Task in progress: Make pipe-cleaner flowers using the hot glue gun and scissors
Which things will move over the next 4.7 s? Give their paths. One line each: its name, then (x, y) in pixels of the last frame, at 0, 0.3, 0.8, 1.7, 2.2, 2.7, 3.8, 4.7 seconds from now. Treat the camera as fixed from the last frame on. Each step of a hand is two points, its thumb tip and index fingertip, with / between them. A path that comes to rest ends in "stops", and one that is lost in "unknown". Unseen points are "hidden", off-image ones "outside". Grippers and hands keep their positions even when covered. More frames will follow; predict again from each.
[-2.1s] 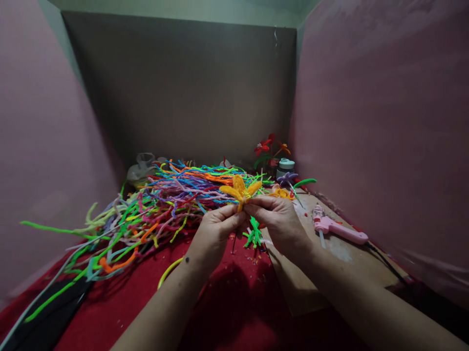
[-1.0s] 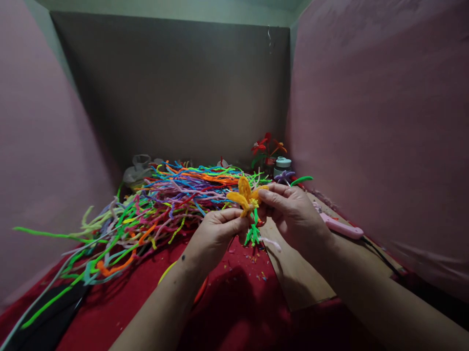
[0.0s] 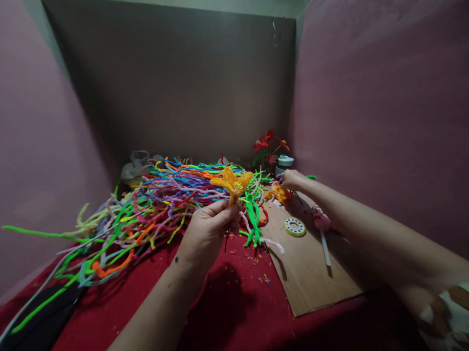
orange pipe-cleaner petal: hidden hidden hidden hidden hidden (280, 186) (262, 196) hidden
right hand: (276, 183)/(278, 180) (275, 189)/(277, 187) (276, 188)/(278, 185) (283, 182)/(277, 178) (278, 187)/(278, 186) (280, 186)/(283, 186) (257, 208)/(257, 203) (280, 188)/(279, 186)

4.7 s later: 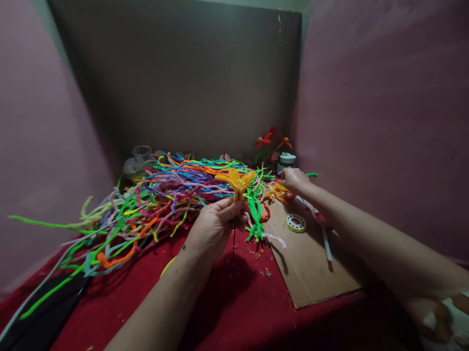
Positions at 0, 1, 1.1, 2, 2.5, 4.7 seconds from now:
orange pipe-cleaner flower: (237, 183) (237, 184) (237, 184) (235, 182) (251, 189) (209, 173)
orange pipe-cleaner petal: hidden (280, 181) (279, 182) (279, 169) (269, 194) (231, 177)
left hand: (245, 203)/(248, 210) (245, 203)/(248, 209) (244, 202)/(248, 208) (244, 201)/(249, 206) (259, 210)/(263, 215) (222, 190)/(221, 192)
right hand: (281, 185)/(281, 183) (286, 182)/(287, 181) (283, 184)/(284, 184) (279, 182)/(283, 181) (258, 214)/(258, 211) unknown

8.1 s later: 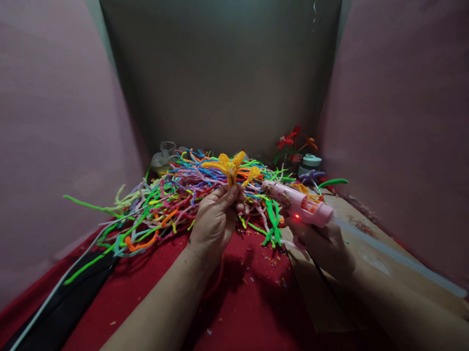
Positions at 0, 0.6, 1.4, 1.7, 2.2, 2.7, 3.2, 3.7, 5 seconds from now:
orange pipe-cleaner flower: (229, 169) (231, 167) (247, 173) (253, 177) (261, 183) (264, 186) (266, 186) (267, 186) (278, 192)
pink hot glue gun: (299, 205) (353, 227) (366, 233) stops
orange pipe-cleaner petal: (252, 175) (256, 173) (282, 180) (291, 176) (283, 181) (285, 183) (286, 182) (287, 182) (299, 200)
left hand: (241, 187)/(239, 189) (241, 187)/(241, 189) (258, 198)/(261, 200) (264, 200)/(268, 200) (270, 205)/(273, 197) (274, 209)/(275, 209) (275, 212)/(275, 213) (278, 213)/(278, 209) (282, 217)/(289, 220)
right hand: (288, 218)/(274, 209) (356, 232)/(345, 209) (267, 198)/(265, 204) (274, 196)/(270, 196) (271, 201)/(264, 206) (269, 202)/(267, 206) (270, 203)/(273, 208) (267, 204)/(264, 203) (273, 205)/(271, 209)

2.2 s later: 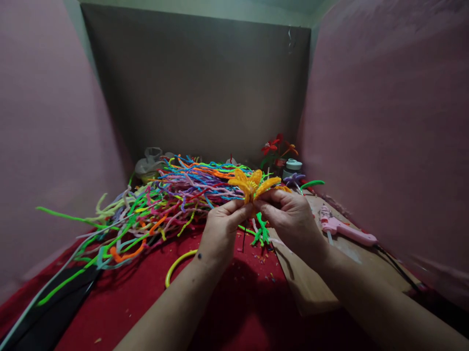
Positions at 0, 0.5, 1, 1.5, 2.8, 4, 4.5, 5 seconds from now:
orange pipe-cleaner flower: (248, 187) (252, 189) (253, 189) (254, 190) (264, 194) (245, 183) (242, 182) (242, 185)
orange pipe-cleaner petal: (267, 184) (270, 186) (271, 185) (270, 185) (281, 200) (263, 183) (256, 181) (257, 185)
left hand: (257, 206)/(260, 199) (261, 209)/(262, 209) (262, 213)/(262, 213) (264, 212)/(264, 209) (268, 216)/(274, 218) (246, 197)/(246, 213) (243, 198)/(243, 211) (243, 197)/(245, 213)
right hand: (258, 203)/(252, 207) (256, 204)/(255, 208) (257, 205)/(260, 208) (255, 205)/(252, 205) (260, 206)/(258, 210) (265, 206)/(257, 200) (289, 194)/(289, 194) (285, 196)/(288, 195)

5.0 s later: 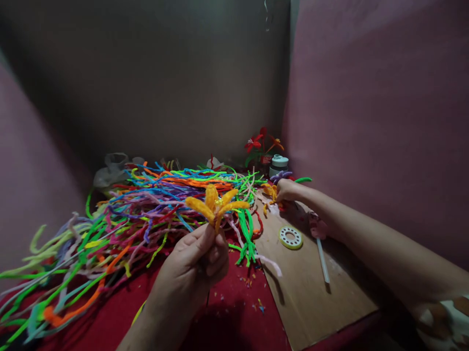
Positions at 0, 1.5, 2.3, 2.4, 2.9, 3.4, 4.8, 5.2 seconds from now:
orange pipe-cleaner flower: (215, 208) (215, 205) (215, 206) (216, 205) (204, 200) (198, 201) (221, 206) (227, 208)
orange pipe-cleaner petal: hidden hidden (268, 205) (268, 203) (270, 177) (257, 198) (249, 214) (251, 215)
left hand: (216, 226)/(221, 245) (216, 224)/(220, 241) (215, 224)/(220, 242) (216, 224)/(220, 241) (210, 221)/(214, 232) (207, 218)/(212, 228) (228, 226)/(235, 224) (230, 231)/(240, 232)
right hand: (272, 198)/(275, 195) (278, 192)/(273, 191) (273, 205)/(270, 205) (273, 204)/(270, 203) (274, 191)/(275, 187) (255, 222)/(257, 214) (232, 241)/(232, 230) (232, 242)/(232, 235)

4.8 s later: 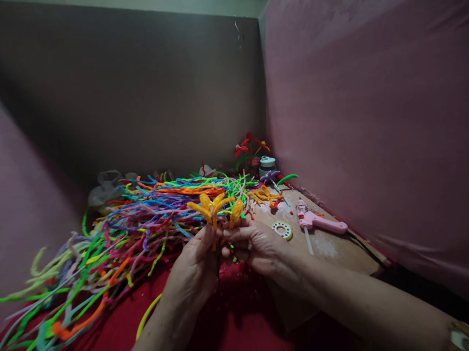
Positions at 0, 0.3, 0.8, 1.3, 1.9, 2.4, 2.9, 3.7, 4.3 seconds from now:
pink hot glue gun: (317, 221) (317, 221) (317, 221) (313, 220) (309, 219) (309, 220) (303, 220) stops
left hand: (218, 225)/(225, 224) (220, 229)/(230, 230) (212, 228)/(218, 238) stops
right hand: (222, 238)/(223, 229) (222, 239)/(223, 233) (251, 239)/(247, 234) unknown

